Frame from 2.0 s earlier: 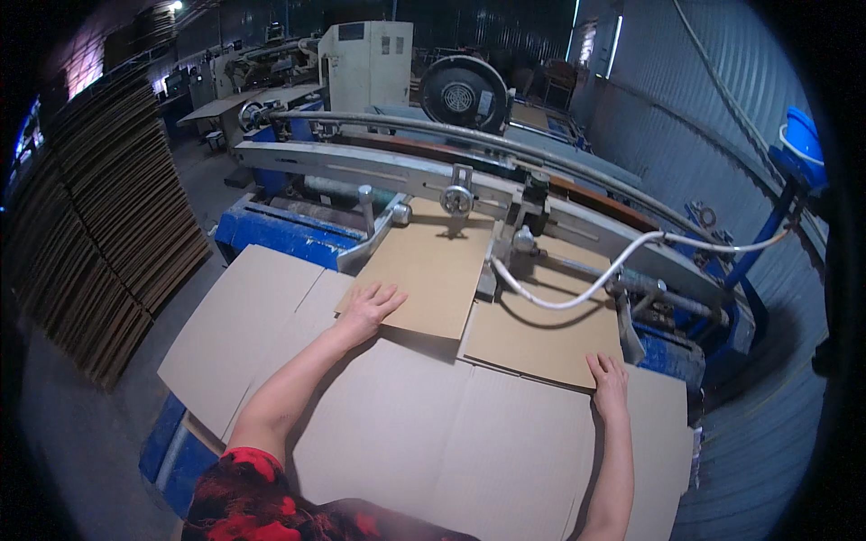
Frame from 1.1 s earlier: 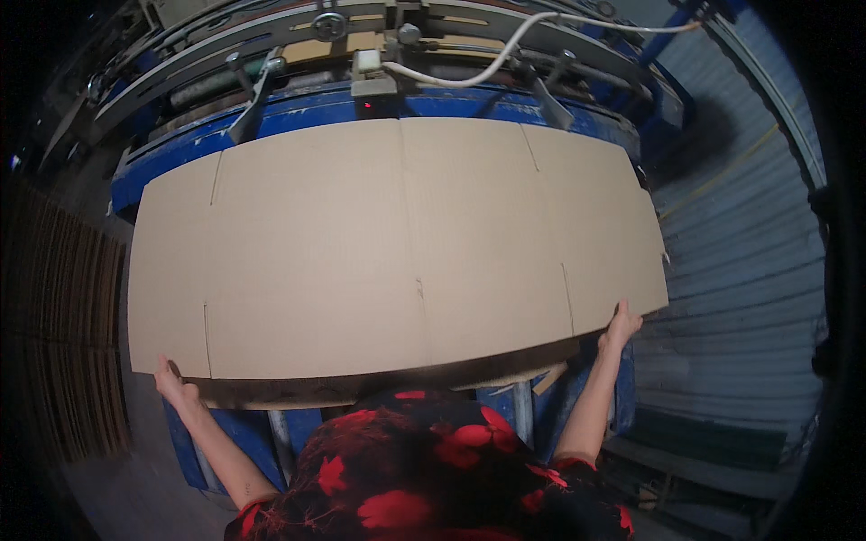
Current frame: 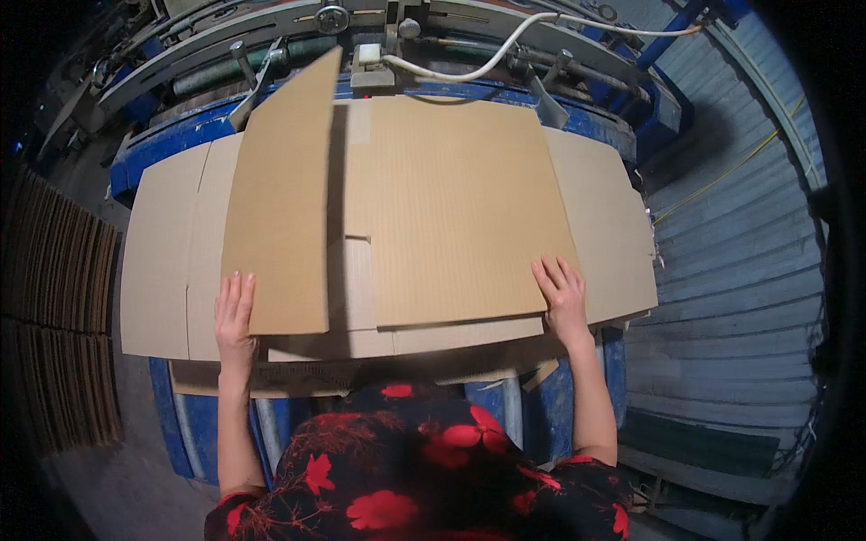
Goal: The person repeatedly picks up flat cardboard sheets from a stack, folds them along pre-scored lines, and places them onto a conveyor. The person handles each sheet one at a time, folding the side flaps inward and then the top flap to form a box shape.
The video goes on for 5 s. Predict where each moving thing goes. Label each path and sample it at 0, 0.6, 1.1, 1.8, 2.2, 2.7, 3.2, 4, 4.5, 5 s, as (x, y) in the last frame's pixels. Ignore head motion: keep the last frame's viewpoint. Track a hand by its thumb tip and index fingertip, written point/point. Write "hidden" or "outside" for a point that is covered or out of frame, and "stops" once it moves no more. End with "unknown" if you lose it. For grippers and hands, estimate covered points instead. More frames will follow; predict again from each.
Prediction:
brown cardboard box blank: (392, 216) (382, 108) (361, 49) hidden hidden hidden hidden hidden hidden hidden
brown cardboard box blank: (392, 338) (392, 338) (392, 338) (349, 239) (387, 256) (362, 252) (352, 258) (376, 247) (364, 246) (386, 233)
left hand: (251, 311)/(250, 280) (277, 171)/(297, 137) (159, 305)/(132, 309) (114, 334)/(97, 334) (162, 360)/(155, 349) (250, 363)/(258, 330) (263, 368)/(276, 333) (224, 267)/(204, 252) (231, 317)/(208, 289) (225, 282)/(210, 251)
right hand: (554, 294)/(537, 263) (532, 154)/(517, 136) (622, 252)/(638, 241) (636, 293)/(643, 287) (614, 321)/(622, 305) (541, 324)/(526, 295) (539, 329)/(520, 302) (507, 218)/(530, 199) (567, 244)/(572, 242) (581, 238)/(580, 239)

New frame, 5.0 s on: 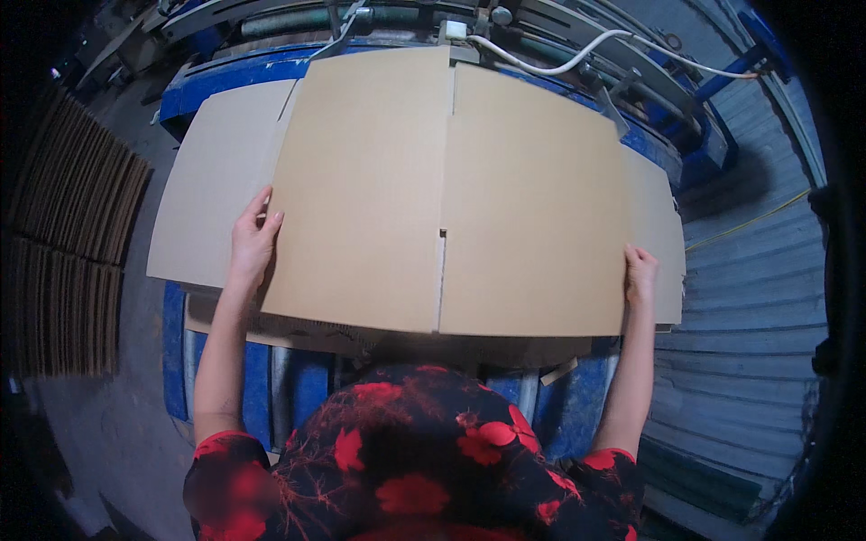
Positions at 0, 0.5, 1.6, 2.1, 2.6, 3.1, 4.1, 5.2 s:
brown cardboard box blank: (447, 200) (445, 193) (464, 124) (468, 65) (438, 20) hidden hidden hidden
brown cardboard box blank: (216, 183) (216, 183) (216, 183) (216, 183) (458, 208) (451, 203) (458, 202) (471, 96)
left hand: (278, 214)/(267, 181) (341, 304)/(341, 252) (330, 169)/(355, 143) (361, 98)/(375, 69) (179, 258)/(184, 264) (145, 249)/(139, 251) (160, 257)/(170, 255) (343, 148)/(370, 119)
right hand: (624, 244)/(622, 245) (532, 324)/(546, 282) (554, 227)/(557, 196) (567, 143)/(571, 120) (632, 317)/(641, 330) (653, 304)/(669, 303) (667, 288)/(663, 282) (593, 194)/(580, 166)

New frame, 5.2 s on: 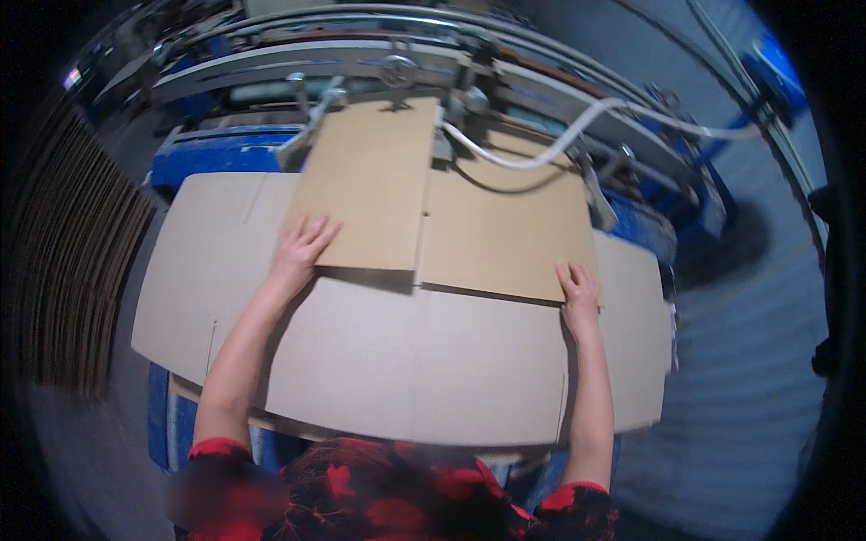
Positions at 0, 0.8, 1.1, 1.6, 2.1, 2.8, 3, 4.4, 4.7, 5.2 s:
brown cardboard box blank: (433, 210) (401, 107) (401, 107) hidden hidden hidden hidden hidden hidden hidden
brown cardboard box blank: (406, 345) (362, 308) (335, 320) (408, 323) (429, 309) (441, 148) (441, 136) hidden hidden hidden
brown cardboard box blank: hidden hidden hidden hidden (397, 294) (397, 294) (397, 294) (412, 370) (423, 348) (436, 222)
left hand: (310, 251)/(336, 223) (184, 350)/(167, 357) (162, 345)/(160, 342) (156, 342)/(160, 329) (272, 357)/(272, 328) (330, 193)/(348, 162) (279, 243)/(277, 208) (142, 350)/(148, 335) (227, 370)/(224, 346) (303, 276)/(321, 245)
right hand: (573, 294)/(560, 265) (627, 403)/(627, 409) (639, 398)/(637, 399) (614, 408)/(615, 390) (572, 404)/(567, 379) (580, 231)/(571, 208) (604, 279)/(607, 249) (625, 442)/(633, 422) (558, 437)/(568, 410) (564, 317)/(554, 288)

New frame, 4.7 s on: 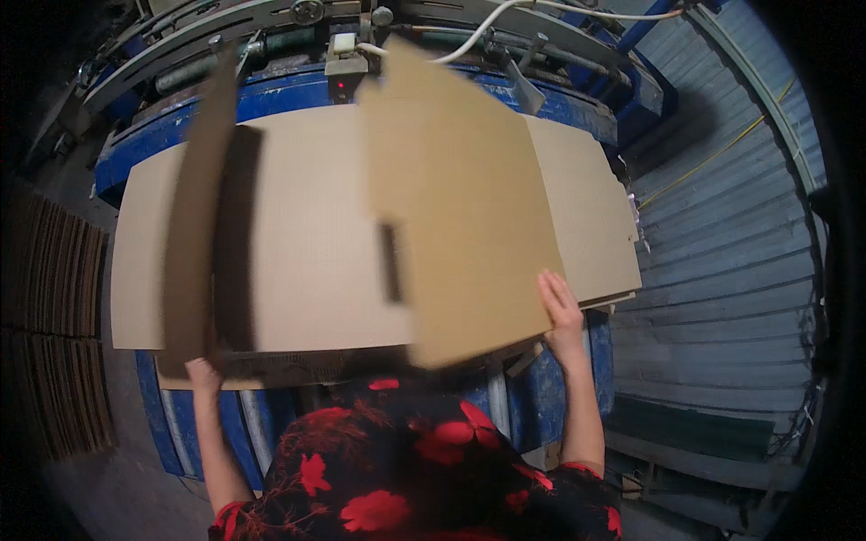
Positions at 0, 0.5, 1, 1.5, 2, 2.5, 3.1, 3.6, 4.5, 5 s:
brown cardboard box blank: (372, 230) (363, 124) (348, 60) (348, 60) hidden hidden hidden hidden hidden hidden
brown cardboard box blank: (589, 210) (589, 210) (589, 210) (301, 236) (324, 225) (351, 226) (360, 235) (371, 136) (337, 40) hidden
brown cardboard box blank: hidden hidden hidden hidden hidden hidden hidden (371, 284) (314, 229) (354, 215)
left hand: (198, 324)/(191, 303) (252, 214)/(262, 177) (262, 151)/(253, 119) (149, 321)/(149, 332) (128, 323)/(130, 319) (96, 326)/(90, 323) (173, 344)/(164, 327) (243, 224)/(258, 190) (146, 329)/(132, 354) (110, 318)/(98, 315)
right hand: (540, 311)/(541, 278) (514, 196)/(496, 169) (518, 128)/(509, 100) (606, 269)/(617, 269) (599, 267)/(599, 264) (623, 265)/(639, 263) (559, 314)/(569, 294) (544, 200)/(531, 178) (610, 286)/(616, 293) (612, 270)/(611, 260)

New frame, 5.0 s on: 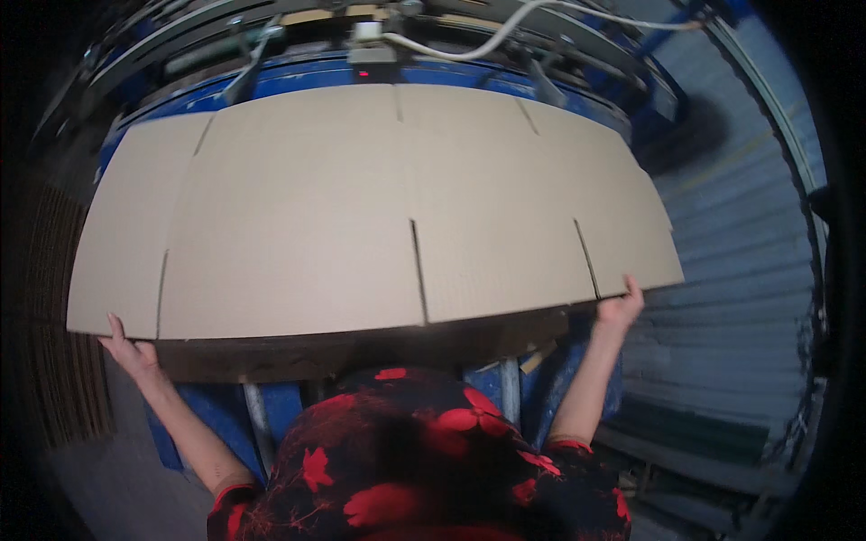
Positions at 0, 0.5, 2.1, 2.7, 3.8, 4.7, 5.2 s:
brown cardboard box blank: (379, 210) (392, 230) (372, 25) hidden hidden hidden hidden
brown cardboard box blank: hidden (607, 210) (362, 212) (381, 216) (377, 74) (334, 18) hidden
brown cardboard box blank: hidden hidden hidden hidden (371, 239) (317, 223) (373, 224)
left hand: (112, 313)/(99, 310) (192, 341)/(183, 320) (150, 335)/(145, 354) (112, 315)/(112, 304) (278, 139)/(291, 107) (151, 323)/(138, 346) (130, 329)/(133, 316)
right hand: (626, 275)/(625, 265) (568, 310)/(573, 287) (609, 288)/(613, 288) (614, 279)/(614, 265) (522, 129)/(507, 111) (617, 276)/(613, 283) (603, 285)/(601, 272)

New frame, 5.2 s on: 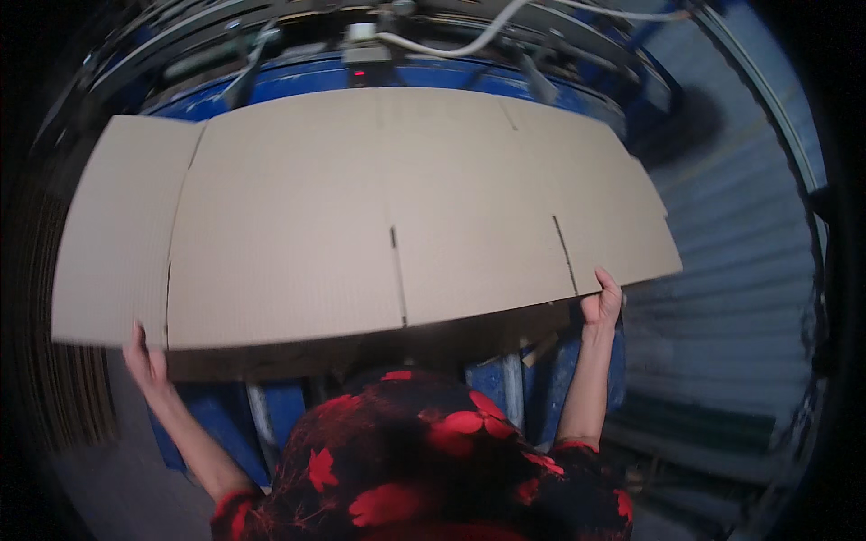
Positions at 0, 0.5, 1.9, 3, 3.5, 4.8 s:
brown cardboard box blank: (372, 214) (391, 191) (352, 22) hidden hidden hidden
brown cardboard box blank: hidden (394, 312) (401, 201) (394, 211) (387, 101) (286, 35)
brown cardboard box blank: hidden hidden hidden (603, 197) (603, 197) (327, 222)
left hand: (134, 321)/(138, 309) (235, 295)/(235, 260) (141, 319)/(143, 328) (211, 321)/(201, 299) (263, 196)/(283, 159) (136, 314)/(119, 320)
right hand: (601, 270)/(599, 257) (554, 267)/(536, 237) (602, 274)/(621, 287) (566, 290)/(564, 265) (539, 183)/(520, 157) (638, 253)/(637, 253)

